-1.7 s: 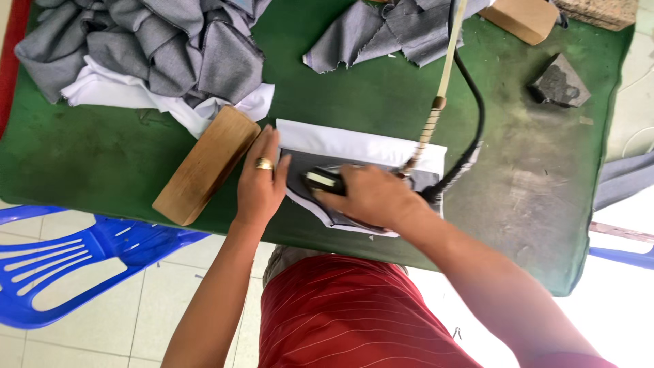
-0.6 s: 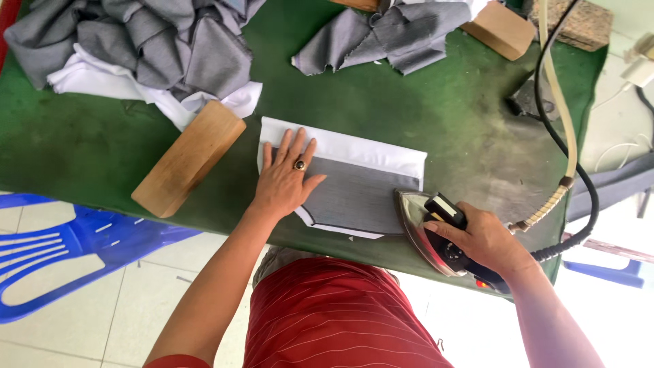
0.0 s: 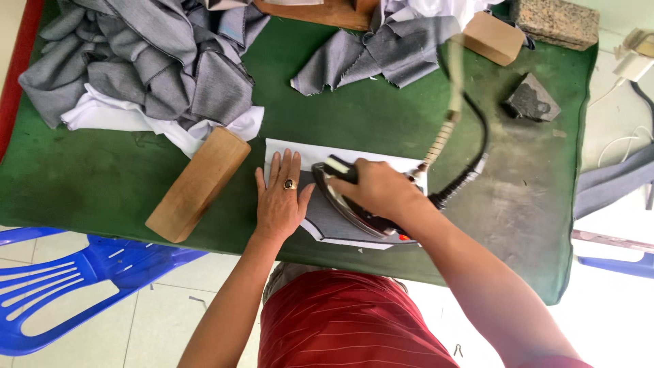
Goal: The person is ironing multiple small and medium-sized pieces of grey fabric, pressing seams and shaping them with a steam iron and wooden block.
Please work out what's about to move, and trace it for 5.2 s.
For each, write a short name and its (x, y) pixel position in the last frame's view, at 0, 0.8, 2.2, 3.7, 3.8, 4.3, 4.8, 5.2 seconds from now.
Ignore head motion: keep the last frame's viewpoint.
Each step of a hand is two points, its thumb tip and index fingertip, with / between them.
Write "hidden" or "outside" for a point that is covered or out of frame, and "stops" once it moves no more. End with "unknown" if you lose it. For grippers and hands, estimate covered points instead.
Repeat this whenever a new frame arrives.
black steam iron: (368, 204) (379, 175) (441, 202) (454, 256) (436, 251) (338, 183) (313, 162) (308, 156)
long wooden pressing block: (198, 185) (198, 185) (337, 162) (411, 144) stops
left hand: (314, 189)/(298, 160) (311, 178)/(293, 148) (356, 192)/(370, 164) (369, 168)/(372, 147) (308, 180)/(296, 159) (295, 190)/(276, 161) (258, 171)/(255, 138) (238, 161)/(230, 129)
right hand: (327, 190)/(356, 187) (345, 141)/(373, 150) (425, 160)/(443, 179) (432, 229)/(455, 242) (411, 231)/(435, 241) (306, 184)/(331, 173) (267, 162)/(298, 147) (263, 151)/(296, 139)

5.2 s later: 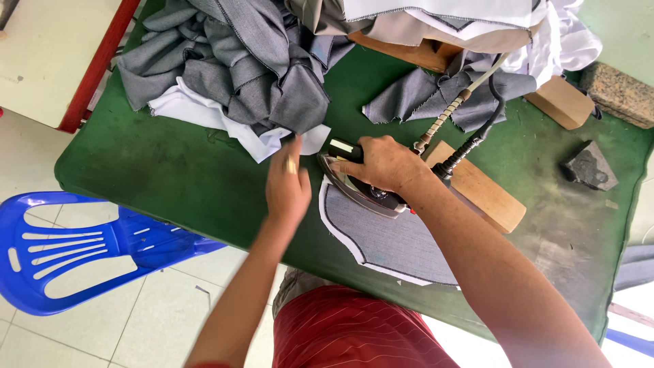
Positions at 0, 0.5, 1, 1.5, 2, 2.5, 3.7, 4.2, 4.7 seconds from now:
black steam iron: (373, 184) (367, 178) (370, 200) (363, 191) (395, 219) (404, 219) (357, 156) (373, 204) (342, 184)
left hand: (298, 174)/(300, 144) (354, 242)/(337, 210) (337, 242)/(320, 216) (329, 226)/(314, 202) (339, 199)/(335, 169) (335, 193)/(331, 162) (341, 225)/(329, 205) (329, 220)/(312, 202) (322, 220)/(303, 200)
right hand: (333, 173)/(361, 165) (327, 158)/(352, 153) (333, 174)/(361, 180) (327, 167)/(358, 171) (366, 190)/(394, 198) (374, 215)/(401, 210) (319, 164)/(337, 146) (337, 188)/(371, 186) (310, 164)/(337, 161)

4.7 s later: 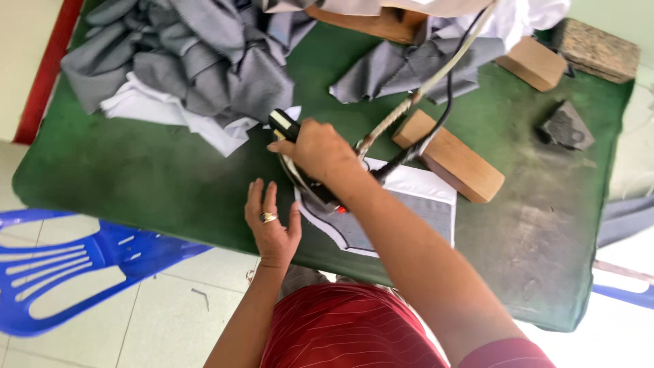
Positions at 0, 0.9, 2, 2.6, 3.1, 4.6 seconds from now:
black steam iron: (312, 169) (457, 228) (473, 233) (361, 157) (345, 143) (433, 178)
long wooden pressing block: (449, 155) (456, 159) (285, 152) (250, 147) (249, 144) (306, 145)
left hand: (297, 208)/(274, 189) (441, 175)/(474, 138) (290, 179)/(290, 140) (267, 166)/(247, 135) (268, 163)/(243, 133) (313, 171)/(311, 134)
right hand: (274, 151)/(305, 145) (442, 207)/(456, 205) (457, 213)/(476, 216) (322, 169)/(340, 152) (319, 153)/(327, 141) (415, 169)/(426, 159)

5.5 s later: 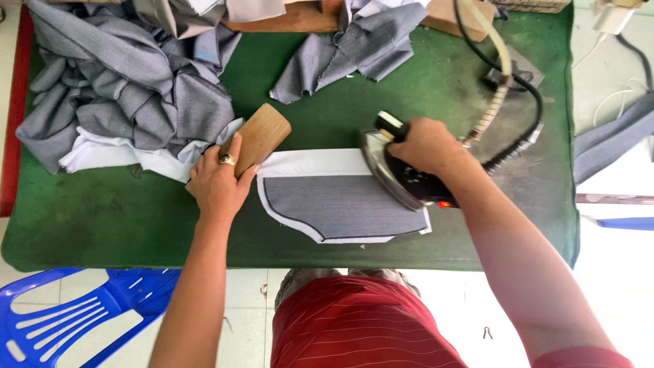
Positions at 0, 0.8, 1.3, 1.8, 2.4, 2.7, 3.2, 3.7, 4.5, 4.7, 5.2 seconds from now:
black steam iron: (411, 167) (506, 156) (519, 128) (521, 130) (521, 130) (521, 130) (521, 130) (521, 130) (375, 230) (345, 232) (335, 242)
long wooden pressing block: (239, 151) (381, 150) (357, 82) stops
grey fabric panel with white lining: (342, 196) (342, 196) (338, 195) (405, 173) (323, 180) (319, 189) (321, 199) stops
left hand: (257, 173)/(238, 140) (382, 176)/(400, 148) (398, 171)/(396, 144) (434, 158)/(452, 136) (268, 220)/(258, 219) (252, 220)/(248, 226) (313, 224)/(302, 194) (311, 227)/(298, 197) (292, 243)/(274, 216) (289, 242)/(270, 215) (282, 252)/(260, 222)
right hand: (390, 153)/(402, 148) (505, 131)/(526, 155) (534, 90)/(570, 88) (384, 265)/(385, 236) (393, 210)/(397, 210) (399, 210)/(403, 223) (330, 257)/(330, 216) (472, 177)/(519, 145) (342, 255)/(370, 238) (313, 260)/(339, 247) (301, 275)/(329, 254)

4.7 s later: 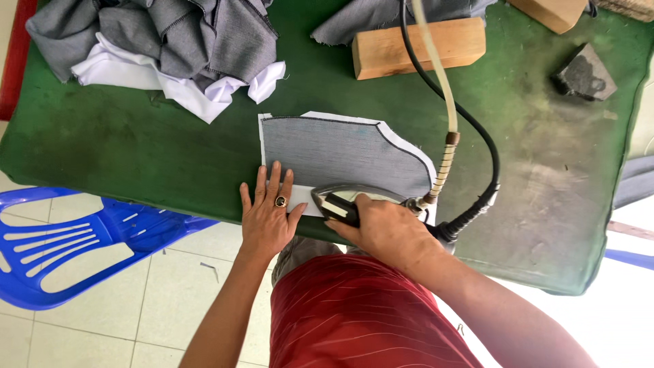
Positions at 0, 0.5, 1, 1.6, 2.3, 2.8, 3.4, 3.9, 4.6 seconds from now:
black steam iron: (370, 210) (357, 218) (414, 230) (454, 242) (396, 190) (446, 188) (402, 193) (377, 206) (371, 211)
left hand: (307, 209)/(291, 176) (300, 218)/(282, 181) (301, 224)/(283, 189) (297, 222)/(286, 192) (319, 177)/(302, 143) (314, 175)/(299, 142) (309, 186)/(294, 149) (309, 184)/(296, 148) (307, 192)/(297, 154)
right hand: (335, 233)/(363, 224) (320, 246)/(350, 229) (393, 267)/(415, 249) (432, 264)/(457, 257) (365, 165)/(395, 174) (437, 149)/(461, 167) (364, 222)/(384, 200) (339, 239)/(364, 216) (333, 246)/(358, 225)

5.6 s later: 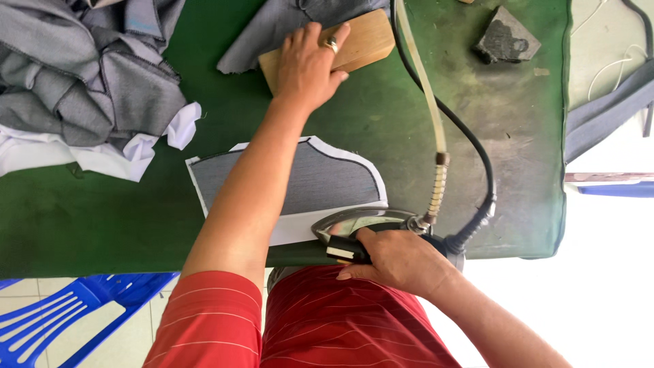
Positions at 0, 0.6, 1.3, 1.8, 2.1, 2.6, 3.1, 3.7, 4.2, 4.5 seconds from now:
black steam iron: (376, 237) (415, 238) (445, 250) (471, 252) (454, 248) (349, 223) (388, 218) (466, 215) (422, 231) (346, 234)
long wooden pressing block: (327, 53) (272, 235) (321, 227) (360, 222) (258, 241) (201, 255) (247, 228) (350, 223) (273, 265) (202, 253)
left hand: (347, 79)/(345, 27) (283, 258)/(294, 232) (330, 252)/(344, 223) (366, 246)/(383, 216) (272, 262)/(279, 233) (219, 273)/(214, 245) (267, 247)/(273, 219) (361, 247)/(378, 221) (284, 288)/(295, 257) (224, 268)/(211, 241)
right hand: (341, 282)/(370, 259) (386, 270)/(407, 252) (417, 266)/(440, 256) (456, 236)/(482, 250) (438, 240)/(461, 249) (311, 259)/(338, 236) (358, 219)/(391, 212) (450, 187)/(469, 211) (396, 238)/(419, 227) (307, 275)/(342, 251)

